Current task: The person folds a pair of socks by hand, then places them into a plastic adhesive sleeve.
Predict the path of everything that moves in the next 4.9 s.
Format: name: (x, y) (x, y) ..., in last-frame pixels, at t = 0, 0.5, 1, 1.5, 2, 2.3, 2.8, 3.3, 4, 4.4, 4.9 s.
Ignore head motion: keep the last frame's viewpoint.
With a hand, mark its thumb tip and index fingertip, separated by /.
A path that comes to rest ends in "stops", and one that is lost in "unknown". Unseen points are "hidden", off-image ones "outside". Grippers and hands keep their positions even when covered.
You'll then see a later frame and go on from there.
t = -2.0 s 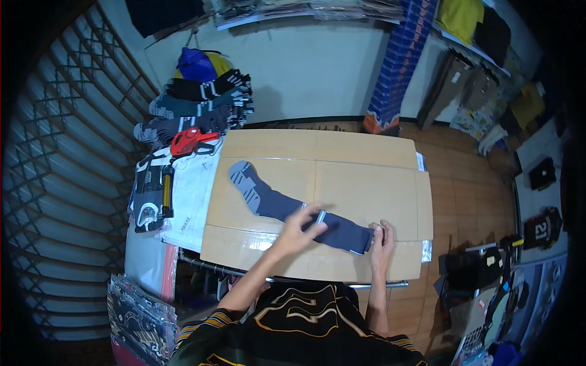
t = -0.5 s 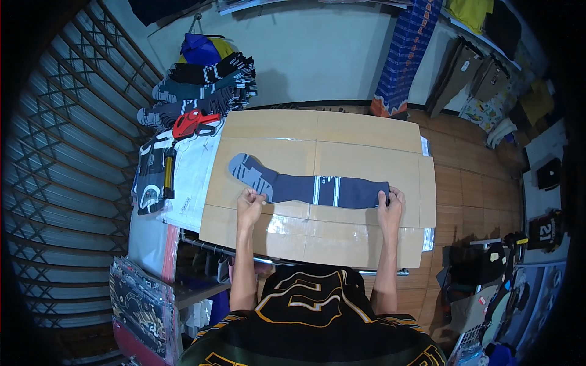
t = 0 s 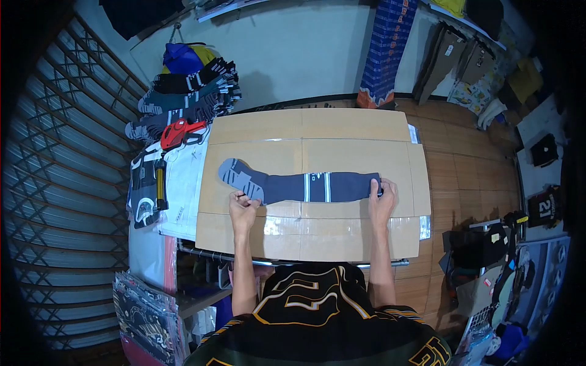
gray striped pair of socks: (299, 187) (297, 186) (297, 185) (298, 185) (297, 183) (297, 183) (289, 183) (277, 184) (272, 184) (287, 185) (296, 186)
left hand: (258, 200)/(245, 192) (259, 199)/(243, 191) (251, 192)/(229, 185) (248, 187)/(231, 176) (325, 195)/(328, 180) (327, 198)/(328, 174) (325, 199)/(326, 174) (276, 200)/(269, 185) (252, 187)/(228, 182) (263, 189)/(257, 181) (286, 202)/(284, 164)
right hand: (374, 180)/(377, 185) (373, 176)/(378, 178) (368, 188)/(386, 180) (366, 188)/(381, 182) (365, 187)/(381, 181) (367, 186)/(380, 181) (340, 174)/(353, 166) (301, 182)/(315, 169) (296, 193)/(307, 168) (303, 203)/(317, 172) (304, 202)/(323, 168)

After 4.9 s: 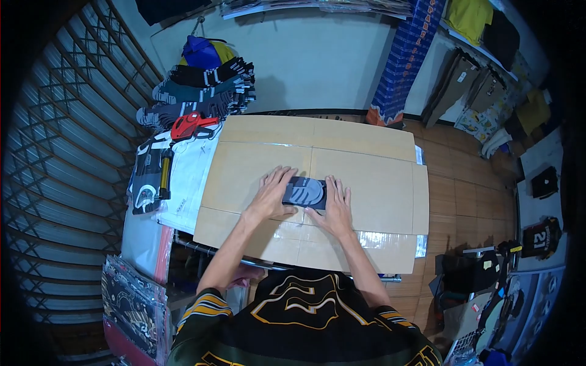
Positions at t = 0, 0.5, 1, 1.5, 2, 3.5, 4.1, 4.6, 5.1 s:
clear plastic sleeve with white header: hidden hidden hidden hidden hidden (200, 326) (221, 313) (219, 247) (235, 191)
left hand: (291, 207)/(294, 169) (306, 213)/(304, 176) (311, 212)/(297, 182) (300, 227)/(285, 202) (228, 313)/(221, 308) (212, 337)/(210, 334) (200, 335)/(202, 331) (191, 282)/(189, 279) (221, 231)/(217, 230)
right hand: (308, 209)/(330, 178) (313, 207)/(326, 183) (312, 207)/(319, 185) (312, 207)/(319, 184) (297, 232)/(329, 214) (231, 324)/(232, 308) (243, 296)/(235, 292) (272, 212)/(271, 202) (314, 210)/(314, 188)

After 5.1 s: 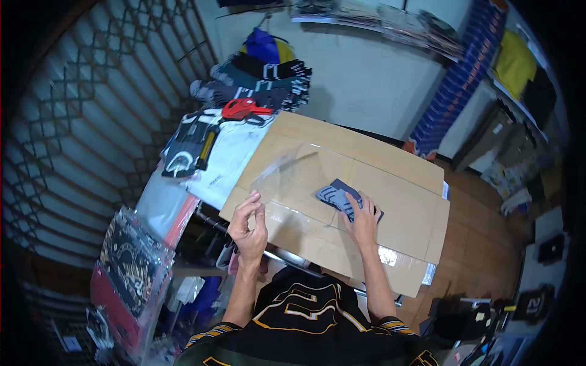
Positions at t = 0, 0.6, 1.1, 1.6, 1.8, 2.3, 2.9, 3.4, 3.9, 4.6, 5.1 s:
gray striped pair of socks: (346, 199) (382, 210) (377, 210) (352, 227) (348, 229) (349, 224) (341, 220) (337, 220) (326, 197) (319, 187) (324, 194)
clear plastic sleeve with white header: (286, 174) (326, 175) (323, 175) (322, 171) (323, 171) (321, 170) (319, 167) (316, 171) (309, 170) (310, 172) (316, 175)
left hand: (262, 207)/(259, 204) (331, 221)/(328, 213) (329, 221)/(326, 205) (325, 212)/(324, 206) (324, 212)/(324, 208) (322, 210)/(322, 205) (321, 211)/(321, 204) (317, 217)/(308, 196) (317, 216)/(308, 194) (316, 217)/(308, 191) (313, 220)/(310, 194)
right hand: (344, 215)/(350, 195) (377, 224)/(389, 206) (371, 218)/(386, 198) (351, 238)/(356, 213) (348, 240)/(349, 217) (342, 234)/(353, 212) (328, 226)/(347, 205) (339, 241)/(348, 233) (327, 223)/(335, 210) (322, 220)/(328, 200) (322, 234)/(325, 215)

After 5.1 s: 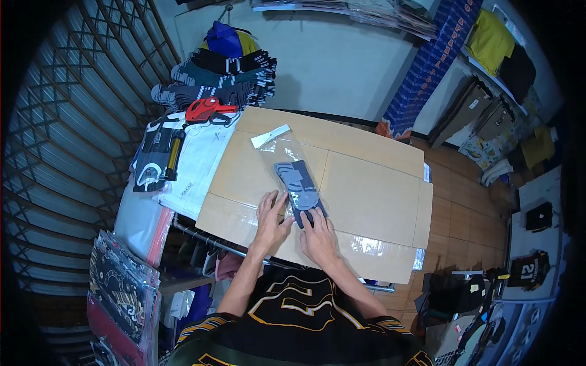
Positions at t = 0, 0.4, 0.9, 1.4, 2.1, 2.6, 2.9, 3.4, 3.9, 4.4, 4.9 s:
gray striped pair of socks: (300, 190) (294, 177) (291, 171) (289, 170) (291, 171) (296, 172) (297, 174) (296, 175) (298, 178) (303, 191) (333, 228)
clear plastic sleeve with white header: (290, 172) (288, 171) (287, 169) (286, 168) (289, 169) (294, 169) (295, 169) (295, 169) (296, 172) (301, 184) (333, 234)
left hand: (293, 220)/(286, 193) (293, 219)/(286, 193) (293, 220)/(284, 193) (292, 216)/(280, 192) (288, 207)/(278, 193) (283, 210)/(288, 209) (289, 209)/(286, 209) (284, 202)/(281, 206) (289, 211)/(289, 199) (292, 219)/(295, 208) (308, 195)/(303, 188)
right hand: (304, 233)/(304, 214) (299, 219)/(300, 201) (298, 216)/(297, 194) (316, 211)/(314, 205) (320, 196)/(322, 195) (327, 199)/(321, 197) (322, 205)/(321, 202) (317, 194)/(320, 200) (319, 192)/(323, 202) (320, 214)/(321, 201) (331, 187)/(344, 166)

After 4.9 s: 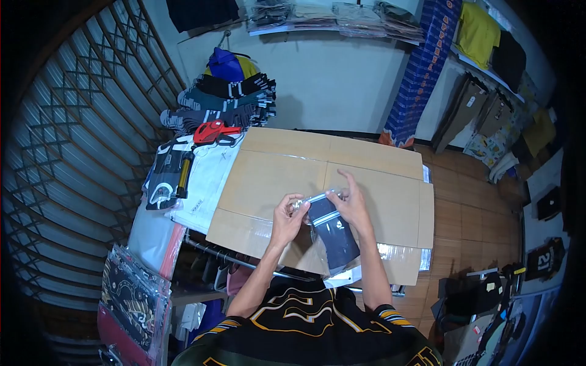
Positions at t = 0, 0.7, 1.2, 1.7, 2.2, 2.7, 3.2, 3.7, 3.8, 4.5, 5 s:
gray striped pair of socks: (333, 232) (327, 229) (325, 230) (328, 231) (323, 225) (287, 260) (213, 353) outside outside outside outside
clear plastic sleeve with white header: (334, 238) (333, 239) (331, 237) (333, 238) (330, 240) (292, 262) (218, 351) outside outside outside outside
left hand: (307, 203)/(303, 197) (298, 212)/(291, 208) (285, 210)/(282, 209) (295, 205)/(294, 201) (310, 215)/(306, 214) (263, 247)/(264, 244) (188, 358)/(189, 354) outside outside outside outside
right hand: (329, 194)/(340, 173) (307, 228)/(312, 209) (307, 229)/(311, 210) (308, 229)/(312, 210) (315, 227)/(330, 202) (281, 247)/(293, 211) (197, 345)/(189, 335) outside outside outside outside

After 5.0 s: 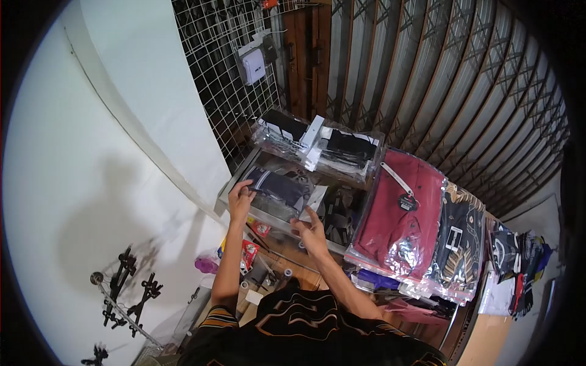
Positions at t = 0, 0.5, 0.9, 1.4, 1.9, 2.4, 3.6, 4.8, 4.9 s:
gray striped pair of socks: (277, 186) (276, 170) (274, 168) (273, 167) (273, 167) (273, 167) hidden hidden hidden
clear plastic sleeve with white header: (286, 189) (281, 173) (280, 172) (279, 171) (279, 171) (279, 171) hidden hidden hidden
left hand: (247, 187)/(251, 180) (250, 171)/(249, 165) (250, 167)/(248, 161) (250, 176)/(243, 167) (313, 270)/(312, 274) (376, 321)/(377, 310) (493, 341)/(493, 337) (520, 298)/(521, 296) (524, 293)/(524, 291)
right hand: (293, 222)/(307, 207) (284, 203)/(298, 192) (284, 199)/(299, 187) (290, 216)/(304, 197) (327, 280)/(330, 273) (398, 346)/(405, 342) outside outside outside

